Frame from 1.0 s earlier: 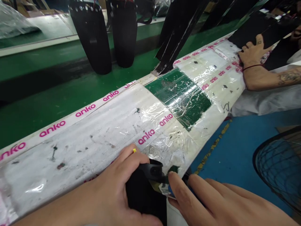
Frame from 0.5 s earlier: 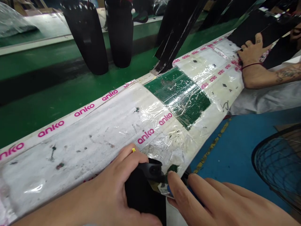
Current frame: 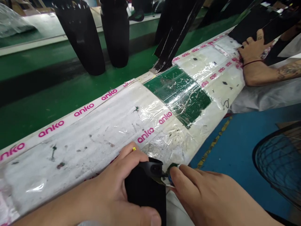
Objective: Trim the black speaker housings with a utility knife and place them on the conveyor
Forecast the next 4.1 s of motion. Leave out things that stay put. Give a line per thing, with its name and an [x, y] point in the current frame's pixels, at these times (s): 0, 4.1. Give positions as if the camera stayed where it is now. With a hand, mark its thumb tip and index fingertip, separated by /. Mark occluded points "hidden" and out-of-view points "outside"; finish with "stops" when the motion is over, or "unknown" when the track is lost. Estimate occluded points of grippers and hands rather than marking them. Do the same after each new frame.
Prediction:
black speaker housing: [145, 190] [148, 220]
blue utility knife: [169, 179] [196, 212]
left hand: [160, 225]/[153, 176] [152, 224]/[149, 153]
right hand: [187, 189]/[170, 181] [204, 218]/[183, 194]

